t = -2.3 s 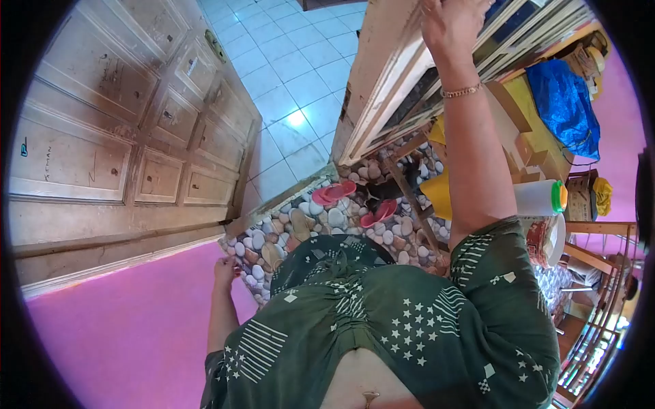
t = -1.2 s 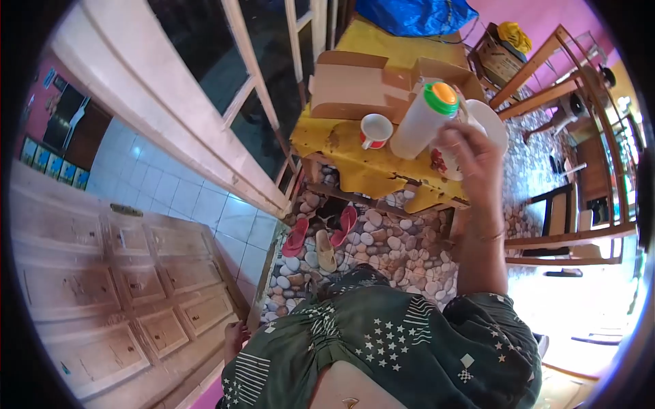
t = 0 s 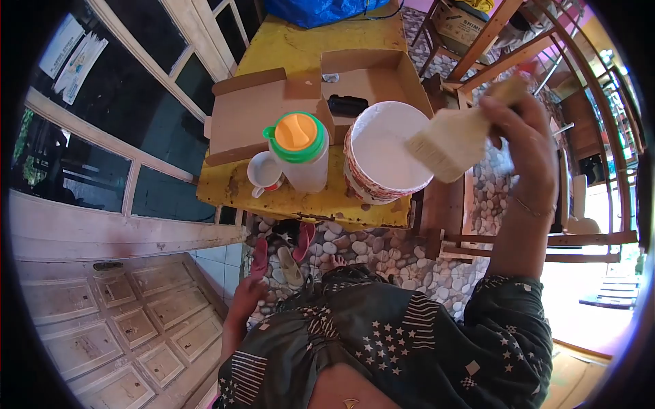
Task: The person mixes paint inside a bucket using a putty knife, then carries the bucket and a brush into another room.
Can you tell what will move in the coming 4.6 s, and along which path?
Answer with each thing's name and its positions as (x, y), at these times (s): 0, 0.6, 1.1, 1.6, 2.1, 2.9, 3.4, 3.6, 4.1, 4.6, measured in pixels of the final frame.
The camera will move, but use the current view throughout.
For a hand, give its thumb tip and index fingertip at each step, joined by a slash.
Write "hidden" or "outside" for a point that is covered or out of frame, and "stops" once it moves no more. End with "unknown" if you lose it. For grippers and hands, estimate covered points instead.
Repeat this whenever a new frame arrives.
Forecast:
white paint bucket with red pattern: (387, 153) (392, 152) (397, 150) (404, 162) (417, 177) (389, 171) (394, 181) (403, 209) (393, 319) (409, 327)
wide paintbrush with red-tipped handle: (466, 131) (523, 199) (467, 182) (464, 180) (476, 206) (447, 197) (453, 213) (465, 249) (430, 381) (435, 370)
left hand: (263, 283)/(263, 279) (334, 160)/(351, 152) (346, 156)/(357, 156) (362, 181)/(368, 176) (376, 204)/(375, 181) (349, 191)/(353, 176) (335, 193)/(351, 182) (322, 204)/(345, 211) (347, 294)/(362, 296) (401, 303)/(401, 303)
right hand: (490, 101)/(485, 105) (544, 195)/(541, 193) (461, 155)/(452, 162) (450, 154)/(447, 160) (466, 183)/(462, 178) (438, 166)/(435, 173) (442, 184)/(442, 186) (454, 219)/(454, 218) (431, 351)/(440, 342) (440, 348)/(439, 343)

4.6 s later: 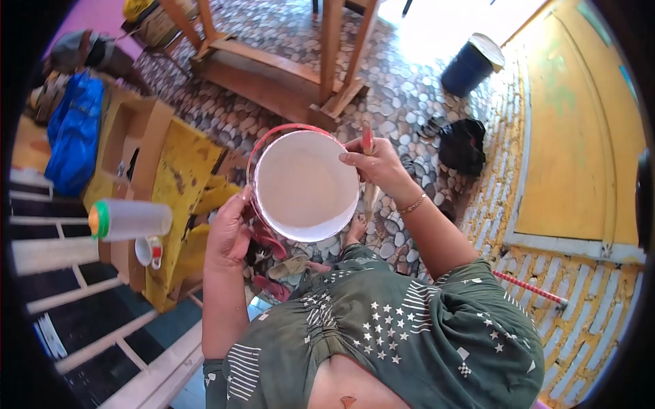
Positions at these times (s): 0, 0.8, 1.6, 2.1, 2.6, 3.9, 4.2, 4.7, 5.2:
white paint bucket with red pattern: (305, 185) (404, 118) (410, 64) (433, 30) (427, 8) outside outside outside outside
wide paintbrush with red-tipped handle: (368, 174) (481, 149) (469, 215) (500, 161) (500, 123) (500, 21) (507, 26) outside outside
left hand: (241, 189)/(254, 187) (380, 116)/(378, 120) (399, 57)/(393, 61) (425, 22)/(421, 28) (423, 4)/(420, 7) outside outside outside outside
right hand: (345, 157)/(344, 156) (472, 120)/(470, 124) (465, 205)/(467, 210) (495, 154)/(496, 159) (494, 118)/(496, 121) (496, 18)/(498, 21) (502, 24)/(504, 26) outside outside

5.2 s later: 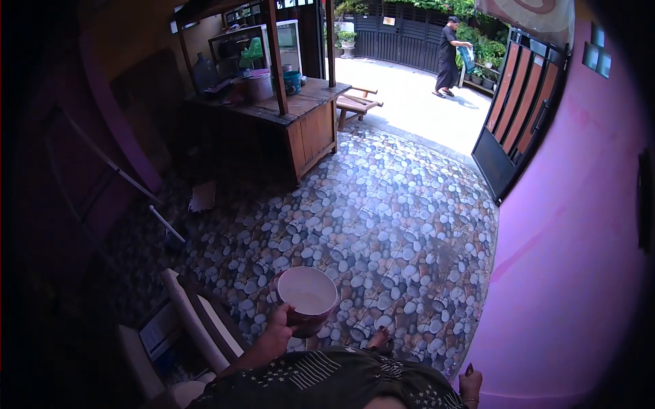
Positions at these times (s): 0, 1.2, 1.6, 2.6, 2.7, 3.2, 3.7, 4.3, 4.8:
white paint bucket with red pattern: (306, 298) (276, 181) (277, 176) (295, 139) (300, 140) (312, 142) (311, 147) (313, 126) (317, 115)
wide paintbrush with red-tipped handle: (469, 374) (394, 130) (363, 90) (306, 83) (304, 85) (305, 82) (316, 73) (324, 64) (315, 65)
teal plastic bucket: (291, 82) (291, 82) (291, 82) (289, 82) (289, 85) (289, 82) (302, 75) (314, 76) (309, 80)
left hand: (291, 302)/(294, 303) (269, 183)/(267, 190) (272, 177)/(271, 185) (307, 136)/(295, 142) (314, 137)/(303, 141) (324, 136)/(321, 145) (320, 143)/(317, 152) (320, 128)/(318, 133) (324, 119)/(323, 123)
right hand: (461, 374)/(465, 377) (381, 122)/(387, 125) (349, 85)/(356, 87) (294, 76)/(301, 80) (294, 79)/(298, 81) (295, 77)/(297, 79) (304, 69)/(305, 70) (312, 65)/(314, 65) (306, 67)/(304, 66)

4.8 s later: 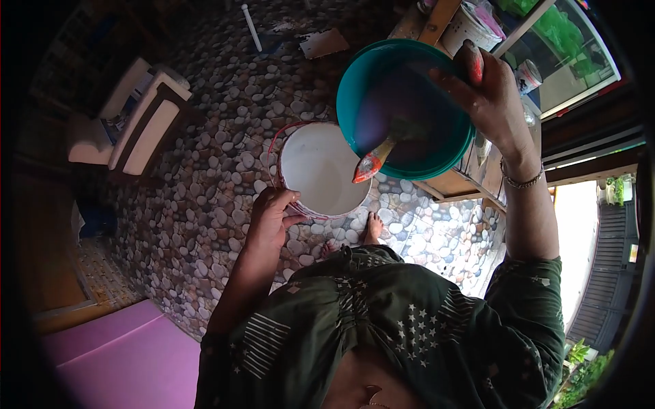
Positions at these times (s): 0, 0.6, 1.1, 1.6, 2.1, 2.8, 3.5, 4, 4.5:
white paint bucket with red pattern: (322, 171) (324, 166) (325, 171) (315, 166) (324, 161) (324, 148) (304, 133) (309, 144) (311, 139)
wide paintbrush with red-tipped handle: (479, 110) (463, 81) (461, 77) (526, 103) (530, 182) (521, 175) (514, 153) (503, 140) (497, 121)
teal plastic bucket: (405, 109) (390, 91) (383, 83) (451, 83) (503, 126) (506, 129) (500, 109) (491, 103) (471, 87)
left hand: (292, 193)/(295, 191) (295, 184)/(297, 184) (293, 185)/(297, 187) (284, 189)/(289, 186) (291, 188)/(289, 172) (294, 180)/(297, 169) (285, 165)/(288, 159) (288, 170)/(291, 167) (292, 165)/(291, 163)
right hand: (437, 75)/(451, 68) (407, 48)/(412, 15) (406, 40)/(408, 15) (506, 68)/(494, 69) (541, 138)/(542, 132) (531, 151)/(536, 140) (526, 121)/(530, 128) (515, 111)/(514, 115) (496, 88)/(495, 99)

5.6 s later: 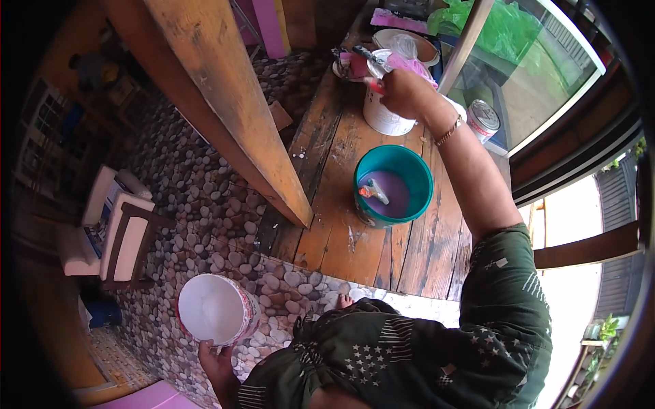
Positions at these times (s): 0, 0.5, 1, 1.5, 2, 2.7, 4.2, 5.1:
white paint bucket with red pattern: (217, 311) (218, 319) (220, 328) (225, 316) (239, 333) (244, 333) stops
wide paintbrush with red-tipped handle: (425, 101) (407, 67) (420, 66) (525, 221) (278, 340) (271, 329) (282, 328) (284, 348)
putty knife with black handle: (372, 61) (360, 52) (368, 46) (467, 195) (235, 346) (234, 336) (238, 326) (246, 351)
left hand: (210, 342)/(207, 330) (208, 350)/(209, 339) (233, 358)/(222, 353) (216, 344)/(215, 339) (236, 355)/(231, 341) (242, 351)/(237, 339) (238, 354)/(238, 347) (237, 353)/(239, 345)
right hand: (390, 94)/(388, 92) (349, 59)/(361, 60) (364, 49)/(376, 48) (502, 150)/(502, 141) (252, 347)/(250, 339) (239, 332)/(246, 327) (245, 329)/(254, 324) (247, 349)/(256, 345)

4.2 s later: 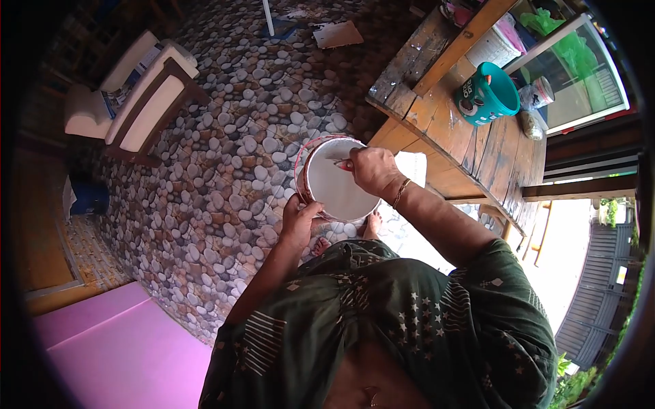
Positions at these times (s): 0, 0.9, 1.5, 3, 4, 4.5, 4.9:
white paint bucket with red pattern: (339, 180) (335, 179) (330, 182) (348, 175) (326, 190) (244, 230) (186, 257)
wide paintbrush with red-tipped handle: (399, 167) (391, 193) (392, 194) (404, 172) (369, 157) (267, 190) (211, 226)
putty knife with black handle: (338, 161) (332, 199) (335, 195) (346, 194) (312, 181) (231, 226) (188, 259)
left hand: (319, 202)/(317, 196) (316, 203)/(316, 196) (313, 202)/(311, 198) (334, 203)/(331, 195) (318, 221)/(315, 215) (239, 259)/(240, 255) (187, 284)/(188, 275)
right hand: (348, 164)/(357, 164) (337, 195)/(346, 193) (339, 191)/(350, 192) (355, 192)/(361, 187) (315, 182)/(325, 172) (231, 226)/(239, 215) (187, 260)/(198, 248)

